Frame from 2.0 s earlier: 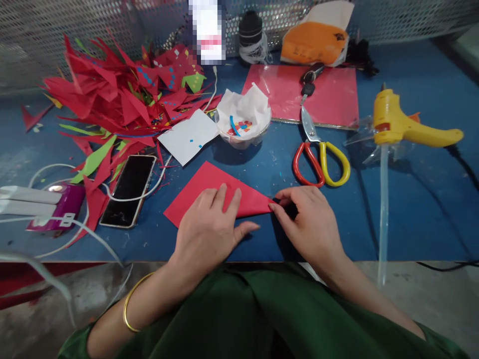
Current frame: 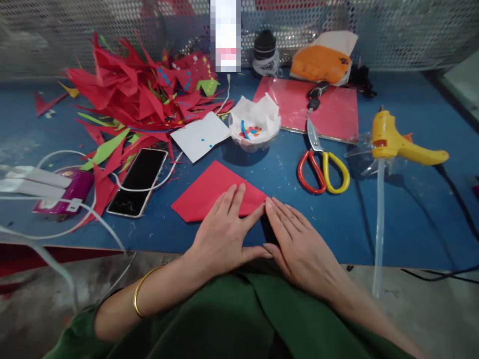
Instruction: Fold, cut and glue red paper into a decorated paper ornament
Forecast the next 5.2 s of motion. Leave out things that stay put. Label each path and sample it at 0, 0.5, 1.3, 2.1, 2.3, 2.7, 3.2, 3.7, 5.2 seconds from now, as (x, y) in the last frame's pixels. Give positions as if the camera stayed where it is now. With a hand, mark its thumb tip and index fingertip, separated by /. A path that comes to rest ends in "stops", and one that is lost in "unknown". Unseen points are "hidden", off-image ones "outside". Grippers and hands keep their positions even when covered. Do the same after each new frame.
folded red paper sheet: (217, 194) (216, 194) (214, 196) (215, 200) (216, 202) (215, 202) (213, 194) (226, 181) (274, 162)
left hand: (274, 256)/(258, 198) (267, 254)/(245, 189) (264, 248)/(248, 191) (263, 276)/(242, 217) (225, 267)/(209, 222) (204, 235)/(205, 217) (214, 223)/(217, 214) (233, 150)/(235, 158) (184, 93)/(198, 111)
right hand: (265, 242)/(264, 204) (265, 243)/(260, 212) (259, 237)/(249, 205) (262, 238)/(253, 207) (262, 238)/(252, 206) (256, 228)/(248, 204) (233, 213)/(225, 203) (250, 155)/(245, 158) (349, 183)/(337, 183)

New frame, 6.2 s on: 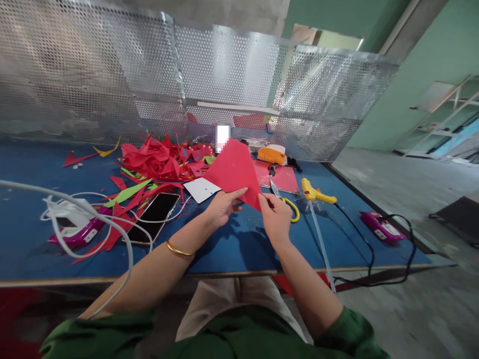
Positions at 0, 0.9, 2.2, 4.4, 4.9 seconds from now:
folded red paper sheet: (237, 173) hidden (208, 169) (213, 170) (223, 172)
red and yellow handled scissors: (283, 201) (278, 200) (261, 229) (260, 231) (255, 232)
right hand: (262, 195)/(256, 197) (280, 211)/(282, 202) (282, 217)/(244, 225) (264, 213)/(238, 222) (255, 218)/(236, 223)

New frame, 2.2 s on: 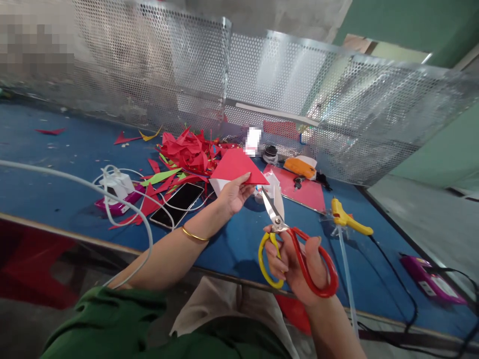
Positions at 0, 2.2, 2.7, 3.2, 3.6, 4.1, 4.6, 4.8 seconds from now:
folded red paper sheet: (238, 168) (243, 170) (252, 174) (251, 172) (250, 170) (245, 166) stops
red and yellow handled scissors: (287, 241) (287, 243) (281, 244) (278, 244) (274, 241) (270, 239) (266, 234) (265, 233)
left hand: (249, 175)/(249, 175) (254, 181)/(254, 180) (256, 182)/(254, 180) unknown
right hand: (317, 235)/(268, 232) (297, 226)/(263, 228) (283, 229)/(259, 228) (279, 231)/(258, 230) (274, 231)/(256, 229) (270, 229)/(255, 230) (264, 226)/(254, 228) (261, 226)/(252, 226)

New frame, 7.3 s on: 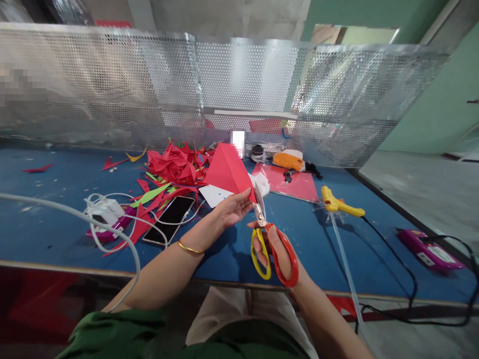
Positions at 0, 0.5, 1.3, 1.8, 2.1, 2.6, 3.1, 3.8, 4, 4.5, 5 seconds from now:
folded red paper sheet: (228, 172) (233, 173) (241, 176) (242, 178) (245, 179) (245, 178) (249, 180) (255, 184) (252, 201) (254, 210) (259, 207)
red and yellow handled scissors: (268, 234) (270, 230) (273, 226) (273, 226) (275, 223) (275, 222) (277, 221) (293, 223) (307, 234) (313, 234) (312, 229)
right hand: (271, 225)/(251, 228) (270, 216)/(253, 226) (277, 212)/(258, 224) (269, 212)/(258, 224) (275, 209)/(267, 228) (272, 208)/(268, 227) (284, 204)/(267, 229) (274, 223)/(286, 223) (291, 239)/(299, 234) (294, 242)/(299, 227) (298, 237)/(306, 219)

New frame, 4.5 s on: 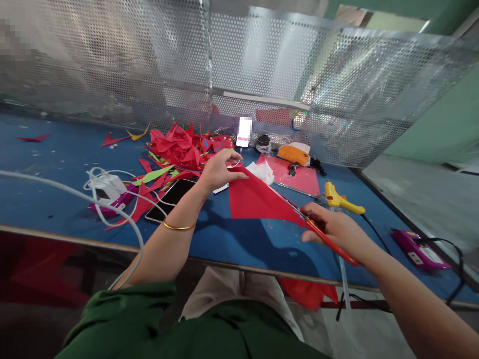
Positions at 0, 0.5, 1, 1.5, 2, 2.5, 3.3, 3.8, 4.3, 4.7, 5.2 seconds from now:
folded red paper sheet: (258, 197) (263, 196) (268, 192) (260, 179) (252, 165) (248, 189) (244, 193) (244, 197) (244, 197) (241, 198) (236, 197)
red and yellow handled scissors: (314, 225) (313, 221) (320, 218) (321, 220) (348, 213) (293, 212) (304, 262) (294, 251) (292, 248) stops
left hand: (248, 177)/(243, 163) (253, 178)/(239, 182) (249, 179)/(241, 174) unknown
right hand: (296, 231)/(301, 218) (298, 227)/(308, 211) (307, 224)/(316, 209) (310, 227)/(315, 207) (326, 212)/(329, 200) (278, 208)/(283, 207) (301, 260)/(284, 255) (282, 250)/(282, 254) (279, 252)/(279, 253) (278, 250)/(275, 251) (274, 254)/(276, 255)

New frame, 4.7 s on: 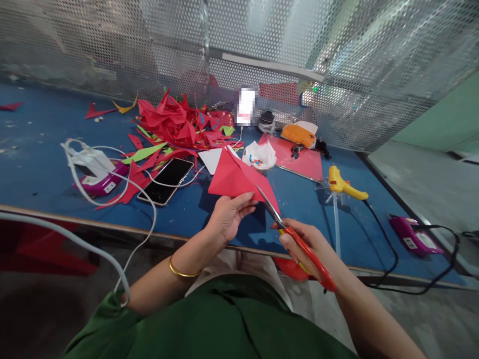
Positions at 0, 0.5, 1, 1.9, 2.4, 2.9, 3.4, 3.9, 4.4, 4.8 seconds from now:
folded red paper sheet: (238, 179) (232, 179) (229, 177) (234, 181) (233, 180) (234, 180) (234, 182) (207, 177) (199, 122) (186, 130)
red and yellow handled scissors: (289, 232) (287, 233) (285, 232) (282, 229) (280, 227) (277, 225) (279, 225) (294, 210) stops
red paper offcut: hidden hidden hidden hidden hidden hidden hidden (246, 199) (239, 188) (289, 153)
left hand: (254, 193)/(252, 193) (254, 194)/(250, 194) (241, 187)/(238, 187) (245, 192)/(244, 189) (247, 192)/(245, 188) (247, 193)/(245, 189) (248, 193)/(245, 190) (219, 182)/(213, 179) (217, 138)/(210, 142) (201, 139)/(195, 142)
right hand: (275, 233)/(271, 234) (271, 237)/(272, 238) (271, 238)/(271, 235) (269, 232)/(266, 230) (268, 227)/(265, 231) (266, 224)/(264, 228) (265, 221)/(264, 226) (288, 211)/(296, 209) (243, 216)/(243, 199) (310, 156)/(303, 158)

